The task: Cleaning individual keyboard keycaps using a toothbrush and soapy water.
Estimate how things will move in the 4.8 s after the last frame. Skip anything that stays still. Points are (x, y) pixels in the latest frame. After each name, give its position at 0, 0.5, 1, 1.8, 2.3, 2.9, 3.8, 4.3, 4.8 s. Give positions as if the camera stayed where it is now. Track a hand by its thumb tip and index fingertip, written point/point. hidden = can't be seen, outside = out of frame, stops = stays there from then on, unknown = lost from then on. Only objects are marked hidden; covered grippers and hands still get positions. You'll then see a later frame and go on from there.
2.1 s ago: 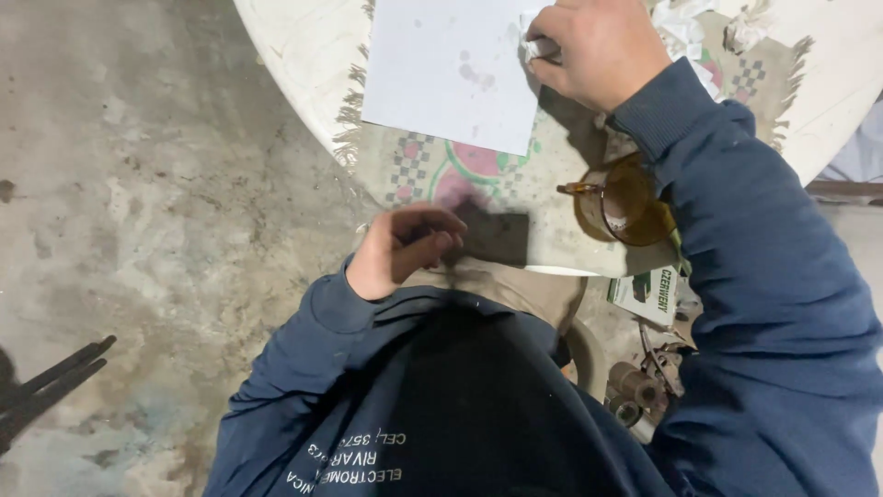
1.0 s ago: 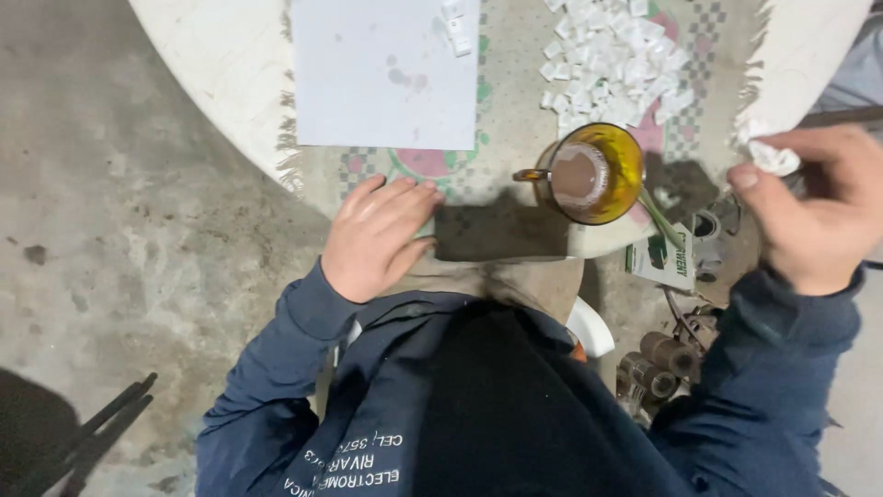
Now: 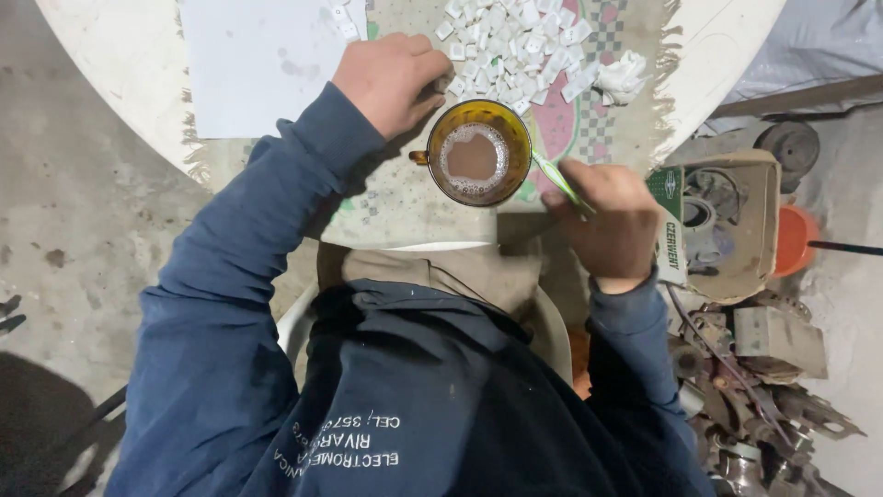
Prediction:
green and white toothbrush: (559, 181) (546, 195) (548, 174) (529, 176) (544, 205) (556, 198) (561, 207) (561, 202) (555, 184)
white keycap: hidden (395, 162) (400, 192) (451, 187) (509, 177) (514, 171) (517, 186) (516, 182) (512, 156)
left hand: (442, 99)/(442, 74) (389, 166)/(397, 149) (398, 210)/(396, 186) (446, 209)/(450, 180) (509, 198)/(515, 169) (514, 186)/(521, 158) (515, 197)/(520, 173) (502, 196)/(518, 171) (513, 180)/(522, 165)
right hand: (563, 181)/(584, 151) (558, 203)/(563, 182) (579, 194)/(589, 186) (560, 205)/(555, 189) (576, 228)/(579, 215) (576, 215)/(592, 206) (596, 212)/(608, 205) (591, 219)/(598, 212) (579, 207)/(595, 196)

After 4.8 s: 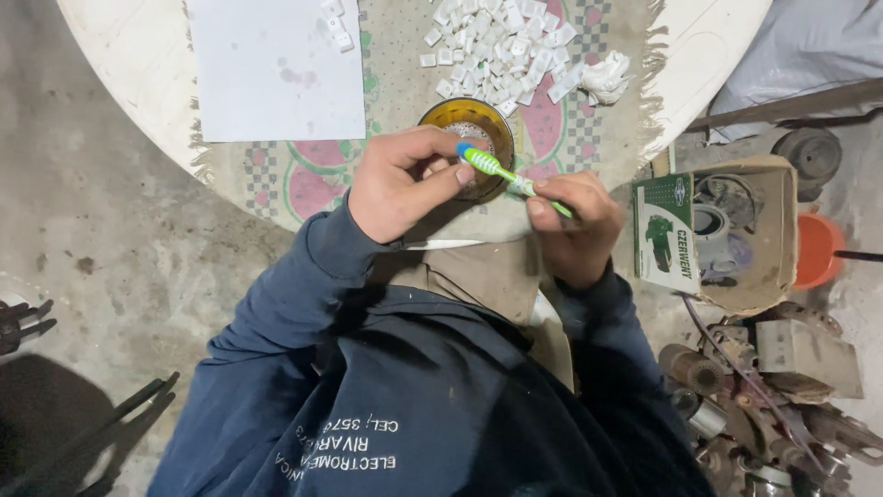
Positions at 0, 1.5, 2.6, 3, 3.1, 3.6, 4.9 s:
green and white toothbrush: (513, 178) (512, 173) (515, 181) (514, 179) (517, 180) (512, 182) (544, 146)
white keycap: (462, 150) (457, 133) (472, 136) (472, 139) (471, 139) (471, 137) (439, 140)
left hand: (465, 174)/(473, 159) (453, 140)/(457, 121) (463, 146)/(469, 128) (462, 145)/(473, 128) (461, 142)/(475, 124) (468, 163)/(489, 117) (441, 160)/(454, 131)
right hand: (536, 199)/(549, 187) (526, 196)/(536, 183) (528, 207)/(544, 194) (530, 204)/(543, 192) (530, 205)/(544, 192) (527, 205)/(539, 196) (563, 172)/(572, 164)

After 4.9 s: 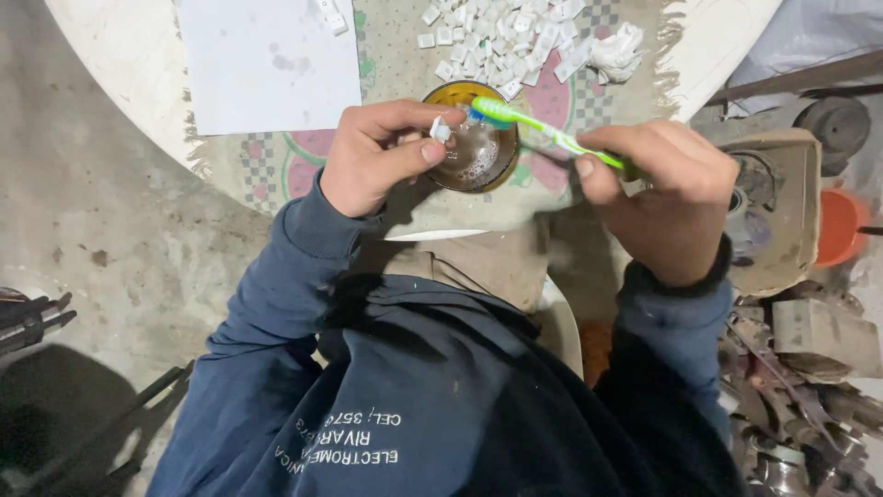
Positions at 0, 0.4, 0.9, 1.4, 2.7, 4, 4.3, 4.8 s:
green and white toothbrush: (549, 134) (517, 175) (510, 171) (496, 174) (508, 173) (511, 174) (513, 173) (502, 180)
white keycap: (440, 130) (474, 126) (472, 127) (456, 120) (474, 126) (475, 136) (476, 136) (459, 124)
left hand: (442, 151)/(455, 119) (469, 142)/(477, 99) (473, 145)/(481, 100) (454, 134)/(464, 93) (471, 142)/(475, 73) (464, 140)/(469, 122) (465, 141)/(469, 127) (458, 136)/(454, 125)
right hand: (570, 161)/(580, 152) (533, 215)/(540, 195) (516, 204)/(526, 190) (503, 206)/(510, 195) (517, 207)/(524, 197) (520, 204)/(524, 194) (518, 201)/(525, 193) (515, 208)/(523, 201)

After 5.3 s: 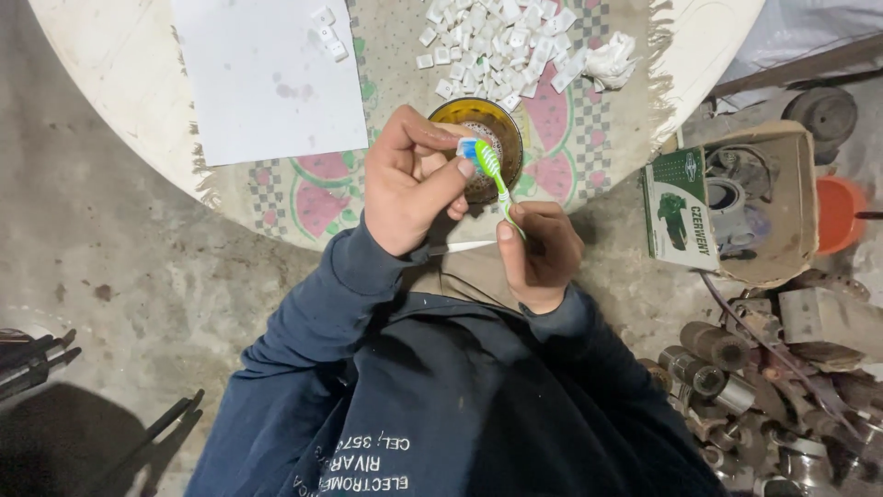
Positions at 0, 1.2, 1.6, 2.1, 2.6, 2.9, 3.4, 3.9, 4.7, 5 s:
green and white toothbrush: (502, 195) (490, 204) (509, 199) (505, 188) (512, 175) (532, 159) stops
crumpled white tissue: (608, 61) (608, 61) (608, 61) (608, 61) (608, 61) (608, 61) (656, 132) (564, 233) (558, 253) (554, 261)
white keycap: (466, 148) (460, 136) (467, 141) (462, 146) (453, 157) (450, 172) (484, 204) hidden hidden hidden
left hand: (457, 159)/(436, 144) (457, 143)/(454, 102) (454, 152)/(462, 124) (458, 158)/(459, 121) (448, 169)/(449, 146) (442, 184)/(443, 163) (471, 215)/(476, 189) (537, 243)/(558, 226) (534, 259)/(545, 240) (527, 268)/(542, 201)
right hand: (508, 224)/(519, 214) (501, 236)/(511, 218) (516, 231)/(528, 217) (512, 218)/(522, 210) (545, 189)/(533, 175) (621, 123)/(621, 107) (648, 143)/(662, 124) (552, 248)/(580, 233) (531, 263)/(558, 242) (529, 260)/(548, 252)

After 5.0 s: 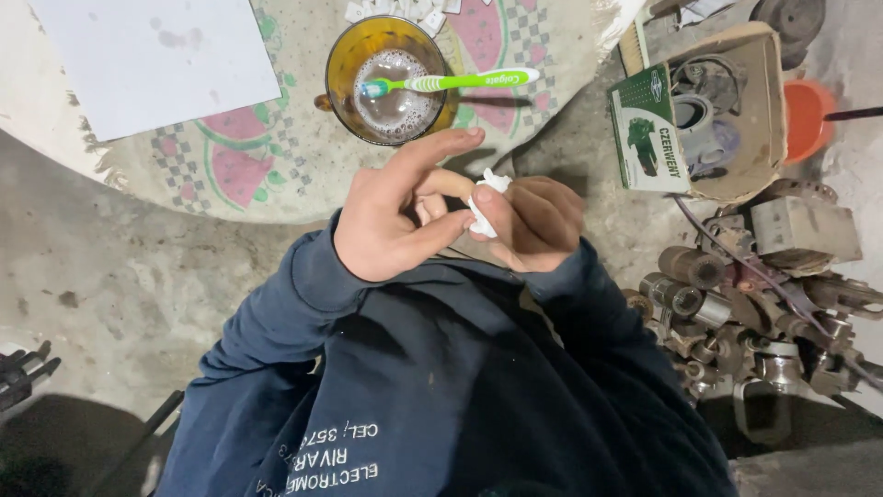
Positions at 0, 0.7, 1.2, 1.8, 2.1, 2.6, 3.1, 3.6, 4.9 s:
crumpled white tissue: (487, 203) (469, 208) (476, 210) (512, 211) (483, 209) (478, 207) (498, 190) (479, 202) (462, 201)
white keycap: hidden hidden hidden (461, 221) (461, 216) (453, 209) (443, 201) hidden hidden
left hand: (461, 215)/(461, 135) (443, 223)/(455, 134) (449, 230)/(448, 150) (456, 235)/(456, 213) (459, 218)/(466, 197) (456, 211)/(458, 196) (438, 206)/(442, 184) (424, 216)/(443, 192) (435, 215)/(447, 203)
right hand: (471, 208)/(480, 193) (459, 221)/(466, 204) (464, 229)/(479, 208) (488, 241)/(503, 236) (480, 227)/(491, 210) (476, 212)/(487, 196) (516, 197)/(507, 179) (477, 202)/(473, 190) (468, 199)/(465, 183)

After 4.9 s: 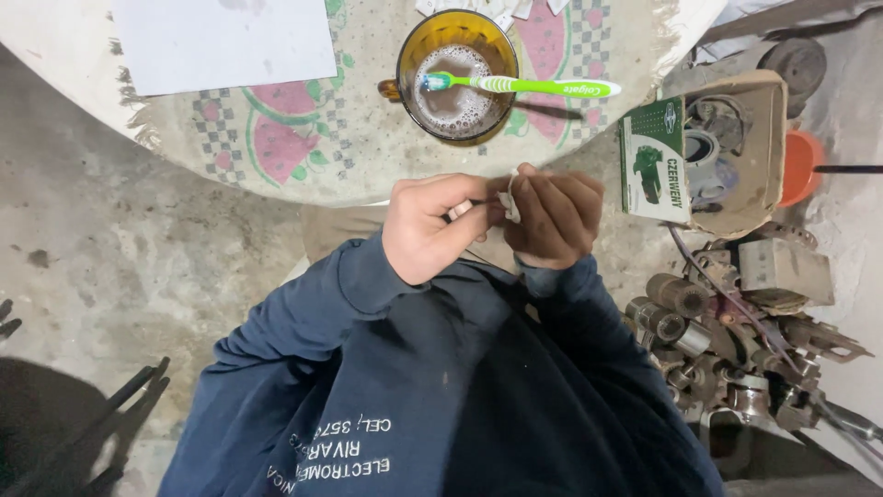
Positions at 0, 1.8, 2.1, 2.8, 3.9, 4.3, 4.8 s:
green and white toothbrush: (517, 84) (517, 84) (517, 84) (517, 84) (571, 48) (597, 31) (589, 36)
crumpled white tissue: (510, 197) hidden hidden (438, 198) outside stops
left hand: (486, 207)/(499, 197) (208, 183)/(201, 152) (183, 187)/(202, 143) (420, 210)/(433, 176) outside outside (435, 70)/(438, 44)

